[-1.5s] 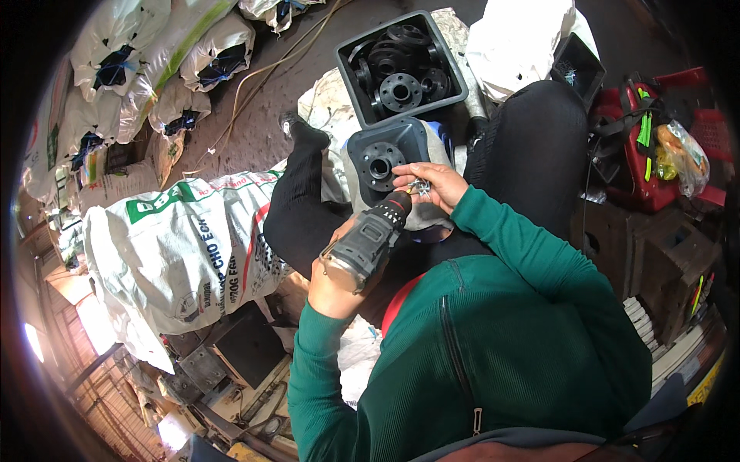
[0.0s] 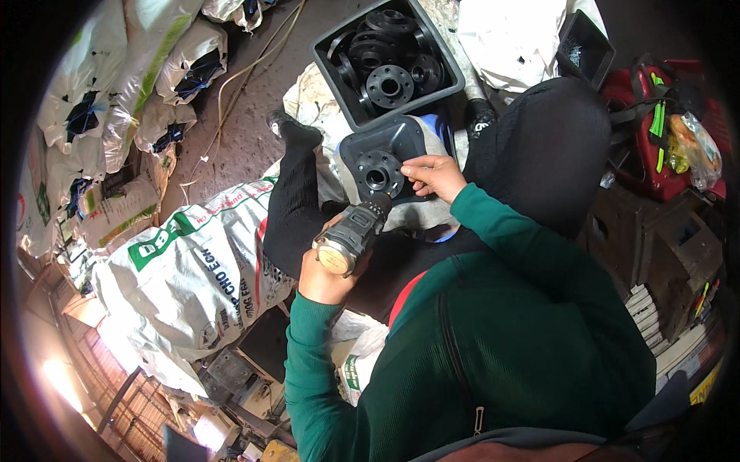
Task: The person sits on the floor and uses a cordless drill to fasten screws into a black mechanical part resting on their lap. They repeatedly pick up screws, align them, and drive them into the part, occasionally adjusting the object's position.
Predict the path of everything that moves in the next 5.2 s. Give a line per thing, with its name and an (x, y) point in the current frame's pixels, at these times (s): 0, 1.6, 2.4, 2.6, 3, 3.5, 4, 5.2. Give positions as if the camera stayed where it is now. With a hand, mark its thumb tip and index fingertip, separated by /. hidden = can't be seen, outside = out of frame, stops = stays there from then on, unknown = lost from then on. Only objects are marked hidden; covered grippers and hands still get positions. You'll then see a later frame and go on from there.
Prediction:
grey cordless drill: (350, 234) (368, 258) (351, 259) (348, 262) (376, 265) (337, 239) (342, 207) (415, 287)
left hand: (366, 255)/(352, 221) (389, 284)/(368, 253) (374, 284)/(353, 252) (370, 283)/(355, 258) (373, 285)/(358, 243) (355, 258)/(342, 224) (353, 225)/(341, 186) (397, 317)/(381, 278)
right hand: (404, 169)/(403, 168) (417, 171)/(398, 179) (407, 179)/(400, 184) (405, 180)/(399, 185) (403, 181)/(400, 186) (409, 171)/(402, 180) (393, 182)/(398, 185) (403, 164)/(409, 164)

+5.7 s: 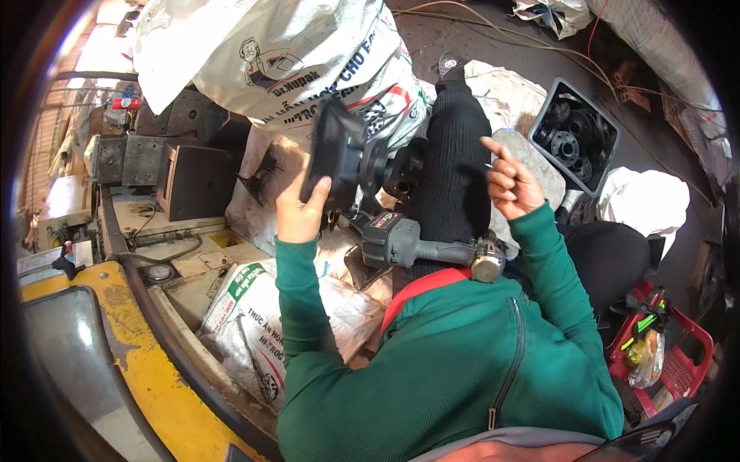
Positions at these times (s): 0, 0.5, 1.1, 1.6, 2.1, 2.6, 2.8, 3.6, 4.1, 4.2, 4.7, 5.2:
grey cordless drill: (445, 249) (445, 249) (445, 249) (445, 249) (445, 249) (454, 255) (454, 255) (446, 219) (468, 222) (468, 220) (473, 218) (468, 172)
black square plastic horn: hidden hidden hidden (545, 150) (514, 187) stops
black round flange with holes: hidden hidden hidden hidden (592, 127) (523, 190) (519, 189) (519, 188) (519, 188) (519, 188) (519, 188) (502, 190)
handful of silver screws: hidden hidden (561, 208) hidden hidden hidden hidden (546, 221) (535, 225) (534, 225) (526, 226) hidden
left hand: (332, 184)/(327, 170) (164, 65)/(154, 49) outside (527, 190)/(572, 168) (515, 247)/(536, 230) (427, 271)/(455, 231) (433, 264)/(463, 225) (454, 255)/(465, 193) (475, 246)/(498, 208) (474, 244)/(497, 209) (476, 241)/(497, 207) (476, 195)/(484, 165)
right hand: (507, 151)/(481, 140) (552, 171)/(550, 143) (567, 192)/(566, 164) (604, 155)/(601, 147) (595, 134)/(599, 134) (525, 204)/(531, 200) (518, 202)/(524, 201) (553, 199)/(539, 180) (541, 200)/(526, 181) (539, 200)/(526, 181) (535, 201)/(523, 183) (526, 192)/(518, 194)

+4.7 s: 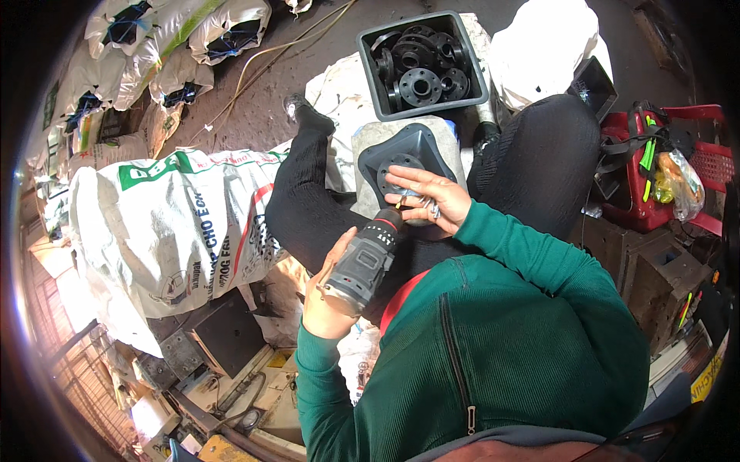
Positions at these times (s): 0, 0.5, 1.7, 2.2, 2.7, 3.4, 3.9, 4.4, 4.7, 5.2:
grey cordless drill: (363, 262) (336, 224) (324, 205) (342, 209) (317, 217) (367, 244) (355, 256) (348, 277) (346, 269) (335, 238)
handful of silver screws: (430, 207) hidden hidden hidden hidden (442, 193) (430, 205) (433, 218) (443, 214) hidden
left hand: (373, 284)/(362, 247) (351, 242)/(337, 212) (344, 226)/(334, 206) (354, 222)/(346, 190) (351, 239)/(339, 224) (388, 267)/(377, 234) (376, 281)/(367, 257) (361, 304)/(352, 274) (361, 288)/(358, 254) (351, 259)/(339, 223)
right hand: (416, 181)/(397, 173) (417, 166)/(416, 171) (398, 163)/(405, 167) (406, 171)/(415, 176) (412, 162)/(417, 161) (435, 179)/(408, 170) (421, 195)/(412, 192) (425, 223)/(416, 224) (423, 194)/(414, 202) (411, 154)/(416, 168)

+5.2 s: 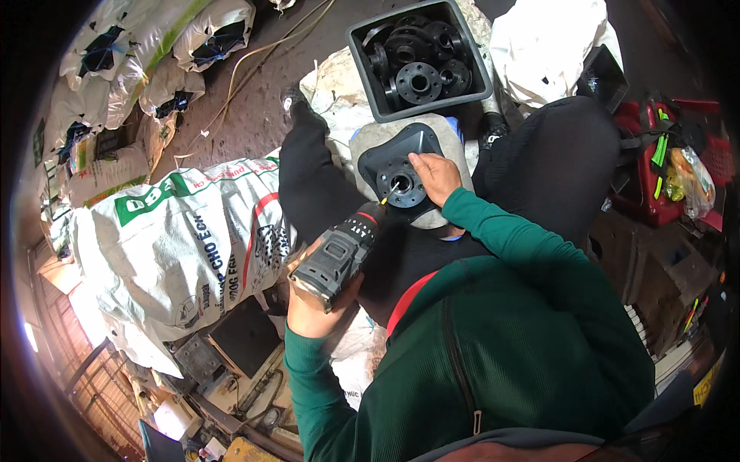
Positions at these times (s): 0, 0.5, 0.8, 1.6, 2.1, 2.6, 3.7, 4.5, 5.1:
grey cordless drill: (339, 254) (350, 225) (353, 213) (378, 198) (363, 196) (336, 251) (387, 274) (390, 234) (396, 229)
handful of silver screws: hidden hidden hidden hidden hidden (461, 162) (451, 220) hidden hidden
left hand: (356, 278)/(341, 244) (364, 248)/(351, 210) (367, 237)/(354, 201) (378, 218)/(377, 175) (385, 220)/(373, 190) (359, 265)/(352, 228) (388, 291)/(381, 251) (392, 256)/(389, 211) (405, 249)/(394, 205)
right hand: (412, 157)/(419, 169) (418, 161)/(423, 174) (417, 161)/(422, 174) (415, 164)/(420, 176) (412, 160)/(421, 168) (453, 141)/(438, 137) (434, 189)/(422, 193) (412, 202)/(416, 206) (418, 203)/(420, 209)

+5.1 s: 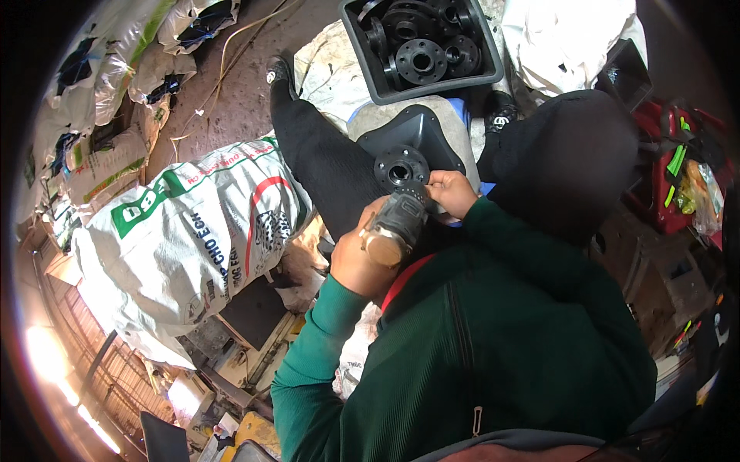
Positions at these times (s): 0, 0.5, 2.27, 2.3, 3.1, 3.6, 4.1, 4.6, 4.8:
grey cordless drill: (394, 226) (368, 258) (357, 254) (357, 252) (369, 248) (381, 226) (406, 263) (396, 263) (397, 261)
black square plastic horn: (409, 152) (408, 154) (406, 154) (406, 154) (410, 152) (408, 143) (414, 150) (285, 257) (318, 262)
black round flange with holes: (400, 171) (400, 164) (400, 167) (400, 167) (401, 173) (409, 158) (432, 161) (310, 260) hidden
left hand: (403, 246)/(393, 203) (382, 291)/(373, 259) (361, 280)/(356, 249) (362, 278)/(355, 248) (376, 260)/(374, 225) (387, 256)/(370, 213) (401, 296)/(373, 256) (417, 282)/(400, 243) (355, 344)/(342, 323)
right hand: (419, 188)/(422, 195) (454, 172)/(435, 166) (444, 160)/(436, 166) (439, 161)/(433, 167) (414, 166)/(422, 175) (420, 155)/(434, 165) (443, 161)/(454, 155) (325, 253)/(311, 254) (329, 254)/(327, 248)

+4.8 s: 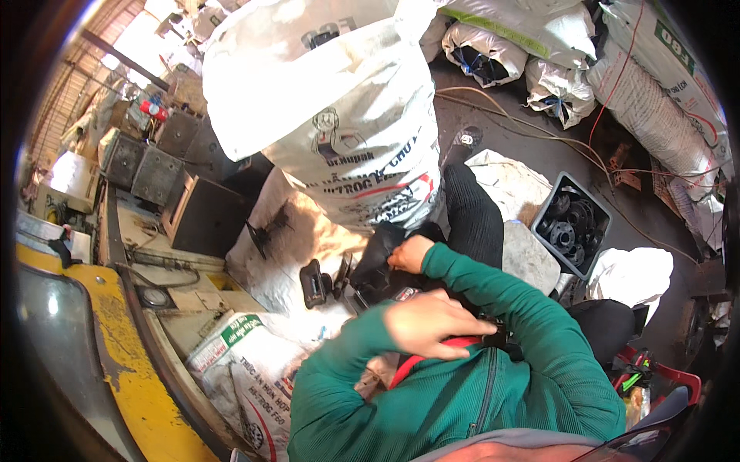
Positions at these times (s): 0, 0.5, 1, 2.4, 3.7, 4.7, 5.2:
grey cordless drill: (450, 323) (457, 320) (457, 320) (457, 320) (484, 297) (478, 286) (476, 292)
black square plastic horn: (382, 263) (414, 256) hidden hidden hidden hidden hidden
black round flange with holes: hidden hidden hidden (600, 234) (536, 265) stops
left hand: (450, 342)/(477, 313) (356, 98)/(350, 86) (317, 31)/(308, 21) (507, 298)/(535, 298) (489, 321)/(513, 287) (489, 318)/(504, 279) (481, 319)/(509, 280)
right hand: (398, 268)/(398, 264) (545, 248)/(540, 240) (647, 322)/(644, 320) (608, 236)/(607, 242) (561, 275)/(536, 268) (539, 287)/(527, 279) (532, 291)/(523, 286)

